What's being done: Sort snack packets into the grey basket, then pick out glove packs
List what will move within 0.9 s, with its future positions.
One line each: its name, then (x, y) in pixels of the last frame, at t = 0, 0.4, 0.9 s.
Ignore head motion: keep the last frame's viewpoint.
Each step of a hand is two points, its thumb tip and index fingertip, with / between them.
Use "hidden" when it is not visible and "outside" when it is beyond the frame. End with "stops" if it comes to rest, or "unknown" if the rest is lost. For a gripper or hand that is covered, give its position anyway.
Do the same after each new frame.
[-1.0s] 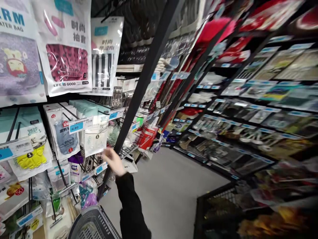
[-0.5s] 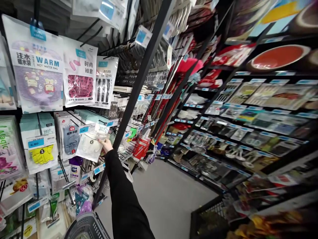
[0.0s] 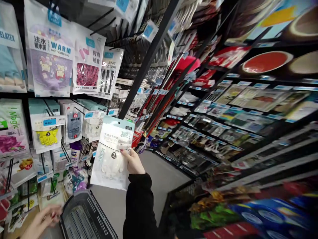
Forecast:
white glove pack with teal header: (112, 154) (76, 200) (52, 192)
right hand: (119, 149)/(117, 144) (91, 181)/(89, 172) (53, 207)/(49, 191)

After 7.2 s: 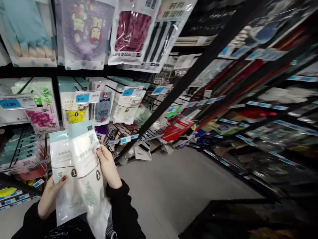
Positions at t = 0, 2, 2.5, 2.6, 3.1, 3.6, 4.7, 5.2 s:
white glove pack with teal header: (65, 176) hidden hidden hidden (70, 182) (64, 185) (70, 179) (66, 182)
white glove pack with teal header: (89, 176) (129, 111) (151, 120) (155, 124) (121, 171) (88, 185) (123, 169) (123, 160)
white glove pack with teal header: hidden hidden (155, 150) (158, 152) (100, 171) hidden hidden (129, 158)
right hand: (95, 147)/(91, 149) (140, 102)/(140, 104) (164, 114)/(161, 110) (169, 118)/(165, 114) (133, 157)/(130, 150) (99, 168)/(97, 164) (106, 154)/(94, 162) (107, 142)/(103, 142)

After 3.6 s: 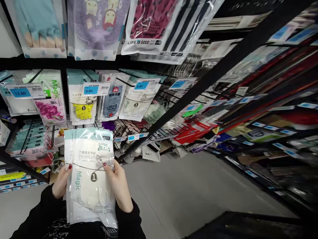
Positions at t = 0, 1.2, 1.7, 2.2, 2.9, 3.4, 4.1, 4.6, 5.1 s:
white glove pack with teal header: (69, 174) (75, 169) (72, 172) (72, 173) (54, 176) (56, 174) (65, 172) (64, 173) (65, 178)
white glove pack with teal header: (92, 177) (130, 165) (130, 156) (152, 175) (76, 178) (81, 174) (139, 191) (135, 163) hidden
white glove pack with teal header: hidden hidden (137, 154) hidden hidden hidden (76, 159) (78, 161) (83, 154)
left hand: (73, 164)/(76, 162) (68, 165)/(69, 155) (66, 167)/(66, 156) (64, 168)/(65, 157) (65, 169)/(67, 156) (62, 167)/(66, 164) (56, 165)/(57, 159) (56, 165)/(56, 159) (55, 167)/(55, 157)
right hand: (104, 162)/(102, 158) (113, 148)/(100, 155) (114, 137)/(110, 136) (127, 148)/(110, 157) (94, 158)/(90, 156) (93, 159)/(95, 162) (123, 157)/(112, 158) (115, 142)/(116, 141) unknown

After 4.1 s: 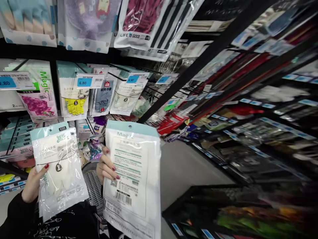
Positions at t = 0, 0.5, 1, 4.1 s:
white glove pack with teal header: (59, 170) (57, 171) (59, 176) (56, 176)
white glove pack with teal header: (132, 179) (128, 154) hidden (151, 189)
white glove pack with teal header: (70, 156) (72, 157) (77, 150) (71, 159)
left hand: (49, 163)/(50, 158) (49, 163)/(48, 158) (48, 166)/(48, 155) (51, 173)/(49, 162)
right hand: (116, 150)/(106, 151) (109, 136)/(109, 135) unknown

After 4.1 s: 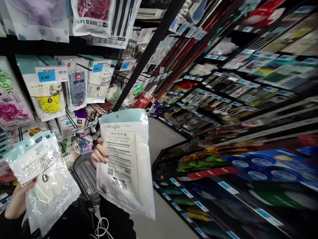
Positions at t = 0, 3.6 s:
white glove pack with teal header: (125, 163) (103, 139)
right hand: (115, 144)/(100, 144) (114, 131)/(113, 128)

